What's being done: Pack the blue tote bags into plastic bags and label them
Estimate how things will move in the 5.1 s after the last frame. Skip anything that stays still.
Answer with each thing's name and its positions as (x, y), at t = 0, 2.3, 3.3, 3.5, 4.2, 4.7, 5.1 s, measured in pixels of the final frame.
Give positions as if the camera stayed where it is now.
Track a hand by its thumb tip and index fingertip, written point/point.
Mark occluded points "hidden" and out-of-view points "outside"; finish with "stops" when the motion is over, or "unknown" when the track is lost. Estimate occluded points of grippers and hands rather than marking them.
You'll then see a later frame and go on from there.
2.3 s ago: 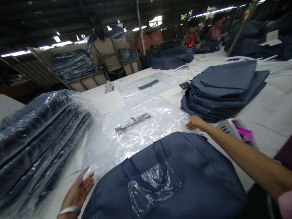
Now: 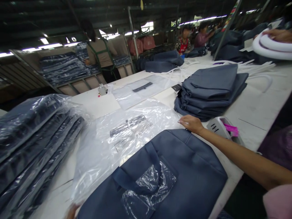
blue tote bag: (157, 181) (157, 181) (147, 189) (144, 193) (146, 192) (130, 169) (126, 165)
clear plastic bag: (128, 137) (157, 191) (151, 191) (148, 190) (154, 189) (131, 186) (121, 180)
right hand: (180, 122)/(179, 122) (236, 164)/(229, 153) outside outside/(220, 216) outside/(227, 216) (190, 175)/(187, 166) (169, 152)/(171, 151)

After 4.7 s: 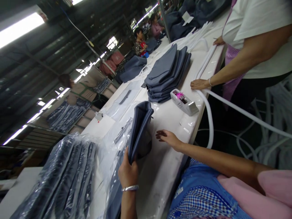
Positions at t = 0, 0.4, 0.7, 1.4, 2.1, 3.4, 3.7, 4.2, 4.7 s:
blue tote bag: (132, 155) (128, 153) (131, 156) (137, 154) (145, 143) (135, 150) (135, 150) (133, 149) (136, 146)
clear plastic bag: (121, 155) (117, 156) (124, 150) (129, 148) (143, 149) (138, 158) (141, 159) (141, 159) (143, 156)
left hand: (133, 157)/(127, 147) (125, 155)/(119, 144) (135, 164)/(131, 147) (145, 168)/(137, 155) (120, 208)/(112, 195) (145, 199)/(145, 189) (160, 154)/(162, 147) (157, 145)/(155, 140) (158, 159)/(159, 153)
right hand: (157, 136)/(156, 133) (148, 131)/(150, 130) (157, 148)/(158, 148) (169, 126)/(166, 126) (149, 179)/(152, 187) (155, 162)/(155, 160) (170, 164)/(163, 156) (171, 160)/(172, 164) (177, 166)/(177, 169)

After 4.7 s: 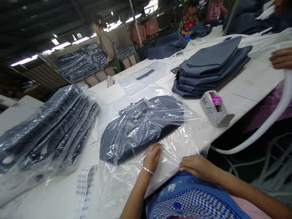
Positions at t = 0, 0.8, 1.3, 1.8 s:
left hand: (160, 149)/(162, 144) (146, 148)/(150, 141) (140, 161)/(141, 152) (122, 176)/(126, 165)
right hand: (181, 166)/(178, 168) (167, 137)/(158, 134) (193, 132)/(186, 132) (180, 136)/(174, 132)

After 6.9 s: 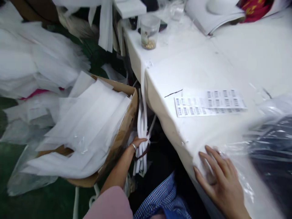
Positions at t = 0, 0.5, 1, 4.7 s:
right hand: (200, 170)/(201, 153) (205, 180)/(207, 162) (209, 182)/(208, 164) unknown

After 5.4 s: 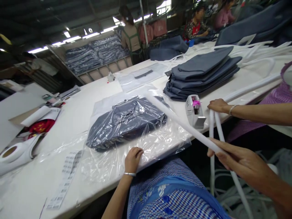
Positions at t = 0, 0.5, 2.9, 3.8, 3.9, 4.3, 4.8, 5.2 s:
left hand: (142, 152)/(143, 151) (134, 143)/(135, 141) (126, 137)/(127, 131) (130, 147)/(131, 134) (130, 148)/(132, 134) (107, 150)/(109, 141) (101, 147)/(104, 137) (117, 152)/(119, 148)

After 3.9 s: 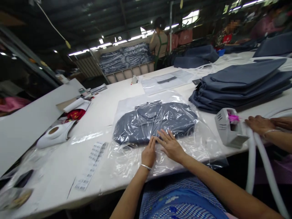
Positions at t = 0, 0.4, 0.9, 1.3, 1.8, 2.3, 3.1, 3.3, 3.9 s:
blue tote bag: (154, 123) (156, 123) (155, 122) (154, 124) (152, 124) (149, 125) (146, 125) (147, 125) (151, 123)
clear plastic bag: (157, 135) (159, 134) (159, 134) (157, 136) (155, 136) (151, 137) (149, 137) (150, 137) (153, 136)
left hand: (151, 151)/(155, 137) (133, 148)/(135, 140) (124, 143)/(128, 134) (138, 152)/(140, 148) (141, 159)/(142, 160) (139, 143)/(138, 132) (140, 146)/(138, 133) (139, 147)/(138, 134) (134, 140)/(133, 130)
right hand: (162, 149)/(155, 139) (162, 144)/(157, 135) (163, 149)/(159, 137) (169, 143)/(166, 144) (163, 131)/(161, 125) (180, 137)/(178, 124) (204, 145)/(199, 145) (206, 149)/(202, 150) (174, 124)/(174, 116)

